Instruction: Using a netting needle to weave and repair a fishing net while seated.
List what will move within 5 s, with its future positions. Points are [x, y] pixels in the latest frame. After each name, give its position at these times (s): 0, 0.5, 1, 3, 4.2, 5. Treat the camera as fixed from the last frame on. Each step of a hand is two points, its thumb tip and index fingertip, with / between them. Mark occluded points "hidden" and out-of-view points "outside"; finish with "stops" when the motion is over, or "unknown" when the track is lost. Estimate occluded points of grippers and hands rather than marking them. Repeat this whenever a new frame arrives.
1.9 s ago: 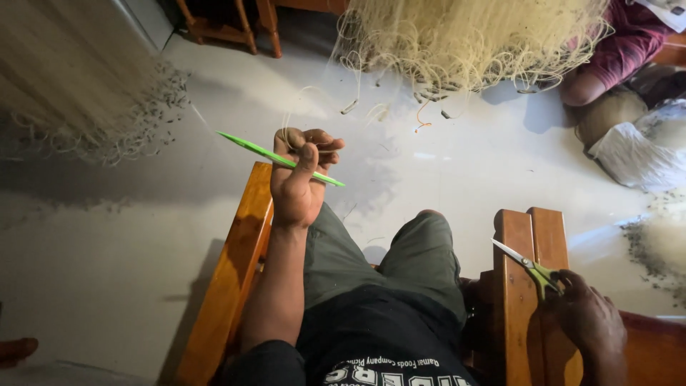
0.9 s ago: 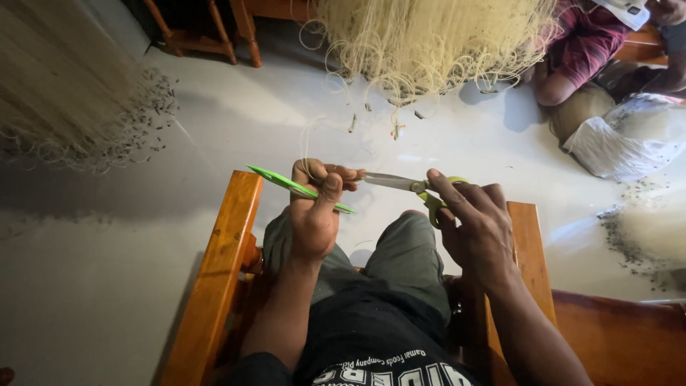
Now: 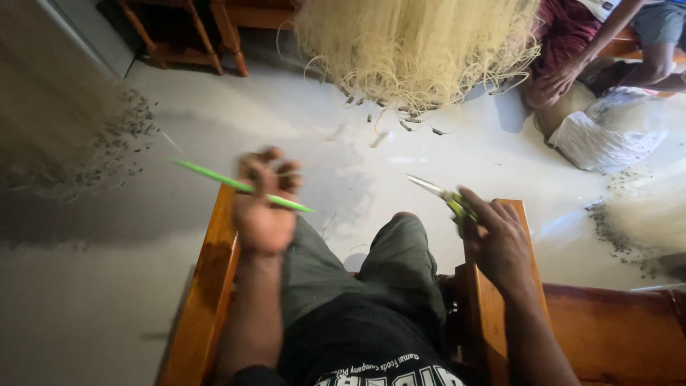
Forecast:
green netting needle: [242, 186] [49, 143] [261, 193] [645, 192] [379, 135] [387, 167]
green-handled scissors: [450, 199] [498, 259] [508, 264] stops
pale fishing net with weighted line: [413, 54] [407, 56] [403, 49] [412, 47] [404, 42] [409, 43]
left hand: [262, 168]/[261, 168] outside [291, 168]/[305, 179] [142, 37]/[155, 22] [270, 106]/[288, 91] [246, 73]/[246, 62]
right hand: [466, 224]/[464, 190] [508, 271]/[506, 259] [432, 224]/[434, 199] outside [365, 104]/[347, 100] [355, 157]/[362, 128]

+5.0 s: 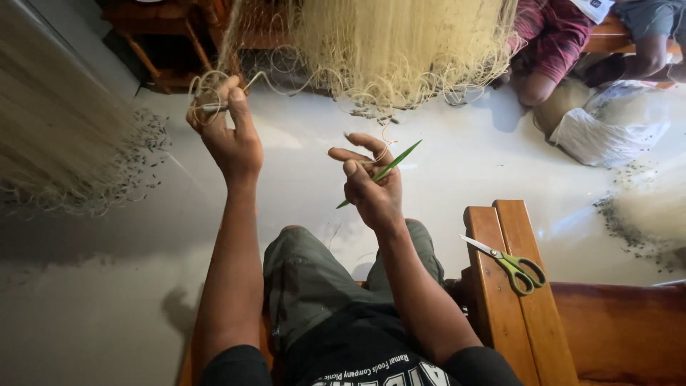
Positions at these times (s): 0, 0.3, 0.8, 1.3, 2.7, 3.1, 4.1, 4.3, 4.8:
green netting needle: [379, 174] [382, 173] [430, 164] [397, 166] [384, 121] [455, 121] [519, 164] [526, 165] [462, 168]
left hand: [238, 93]/[238, 82] [263, 109]/[273, 118] [284, 125]/[287, 124] [355, 149]/[357, 144] [130, 84]/[171, 94] [61, 59]/[100, 71] [231, 131]/[248, 124] [232, 135]/[247, 135] [140, 126]/[152, 130]
right hand: [347, 165]/[352, 138] [351, 164]/[371, 122] [419, 140]/[425, 132] [398, 136]/[372, 144] [345, 127]/[348, 115] [436, 100]/[435, 109] [517, 137]/[512, 143] [522, 139]/[515, 152] [446, 153]/[445, 157]

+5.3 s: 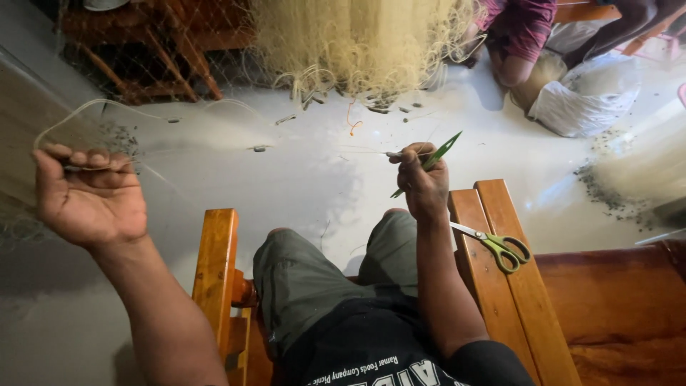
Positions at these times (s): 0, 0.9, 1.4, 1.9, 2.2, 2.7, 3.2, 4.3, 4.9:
green netting needle: [428, 163] [385, 165] [437, 152] [447, 146] [409, 156] [352, 154] [361, 186] [505, 229] [506, 237]
pale fishing net with weighted line: [359, 48] [355, 47] [344, 44] [352, 44] [360, 44] [369, 49] [359, 48] [351, 54] [359, 51]
left hand: [46, 157]/[59, 152] [39, 159]/[56, 162] [86, 156]/[101, 154] [200, 170]/[201, 164] [242, 180]/[242, 175] [270, 188]/[270, 184] [240, 205]/[244, 205] outside outside
right hand: [408, 152]/[407, 155] [359, 160]/[361, 160] [425, 134]/[421, 139] [444, 121]/[439, 128] [400, 133]/[396, 139] [328, 138]/[319, 137] [330, 177]/[329, 170] [498, 250]/[500, 250] [504, 261]/[502, 247]

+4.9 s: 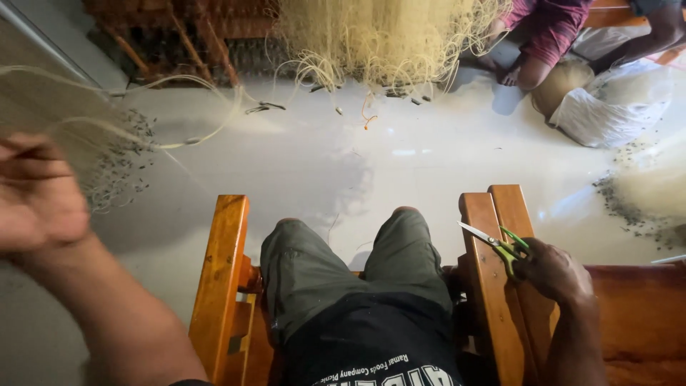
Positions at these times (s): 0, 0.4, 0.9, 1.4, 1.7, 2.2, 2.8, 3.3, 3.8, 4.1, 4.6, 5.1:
green netting needle: [521, 243] [521, 244] [421, 138] [370, 108] [387, 151] [395, 170] [387, 140] [406, 154] [381, 176] [380, 180] [419, 188] [525, 251]
pale fishing net with weighted line: [386, 45] [388, 49] [385, 50] [382, 50] [368, 54] [361, 53] [378, 50] [394, 49] [391, 55] [388, 60] [372, 55] [382, 48]
left hand: outside [15, 150]/[35, 135] unknown
right hand: [517, 268]/[516, 253] [523, 270]/[520, 264] [407, 137]/[387, 160] [349, 81]/[343, 88] [364, 128]/[364, 127] [376, 151]/[370, 142] [378, 123]/[381, 112] [382, 132]/[398, 125] [353, 166]/[371, 154] [350, 172]/[366, 157] [396, 206]/[401, 188] [518, 276]/[517, 256]

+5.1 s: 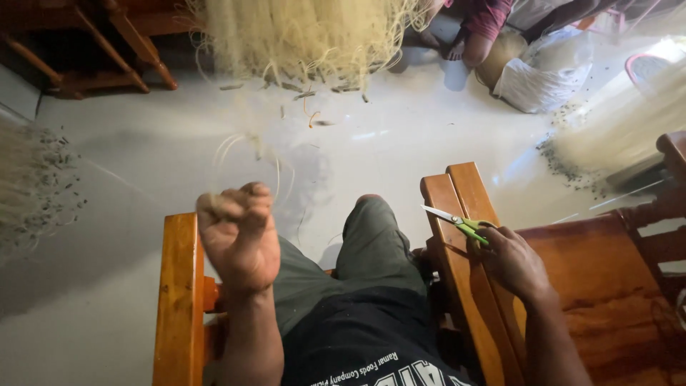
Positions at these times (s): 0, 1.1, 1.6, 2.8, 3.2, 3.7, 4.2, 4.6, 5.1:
green netting needle: [480, 228] [467, 223] [445, 191] [403, 222] [404, 220] [407, 218] [475, 214] [482, 227] [446, 171]
green-handled scissors: [466, 226] [454, 217] [417, 193] [367, 227] [367, 225] [369, 221] [459, 214] [470, 227] [471, 235]
pale fishing net with weighted line: [305, 45] [334, 36] [335, 46] [339, 61] [348, 58] [356, 60] [347, 64] [332, 67] [327, 64]
left hand: [265, 209]/[233, 218] [261, 169]/[250, 173] [330, 175]/[320, 180] [320, 192]/[316, 192] [321, 192]/[319, 192] [322, 191]/[319, 192] [268, 193]/[271, 189] [282, 200]/[290, 195] [336, 218]/[330, 181]
right hand: [477, 254]/[474, 235] [471, 235]/[465, 221] [418, 227]/[397, 192] [376, 249]/[350, 218] [377, 248]/[352, 217] [377, 246]/[356, 216] [476, 229]/[463, 206] [487, 240]/[475, 219] [443, 182]/[441, 177]

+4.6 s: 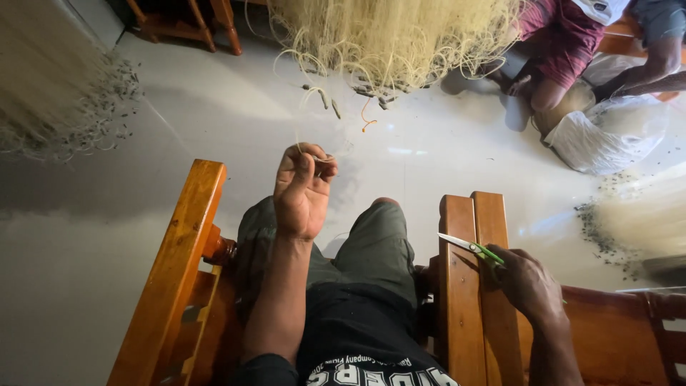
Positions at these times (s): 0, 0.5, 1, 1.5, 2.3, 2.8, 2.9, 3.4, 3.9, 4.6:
green netting needle: [493, 256] [473, 179] [476, 177] [493, 160] [529, 172] [565, 174] [571, 175] [397, 192] [404, 166] [347, 143]
pale fishing net with weighted line: [391, 43] [386, 39] [394, 24] [415, 36] [404, 48] [391, 49] [386, 50] [391, 46] [383, 42] [371, 35]
left hand: [306, 157]/[315, 156] [351, 190]/[355, 156] [394, 204]/[375, 163] [369, 182]/[348, 158] [366, 183]/[349, 163] [363, 185]/[353, 173] [361, 186]/[352, 173] [364, 193]/[346, 170] [328, 164]/[327, 158] [292, 148]/[295, 146]
right hand: [494, 270]/[488, 247] [466, 190]/[466, 184] [497, 178]/[492, 170] [513, 163]/[512, 149] [564, 164]/[546, 153] [598, 165]/[578, 158] [604, 166]/[583, 158] [369, 206]/[375, 178] [365, 163]/[367, 159] [316, 139]/[315, 134]

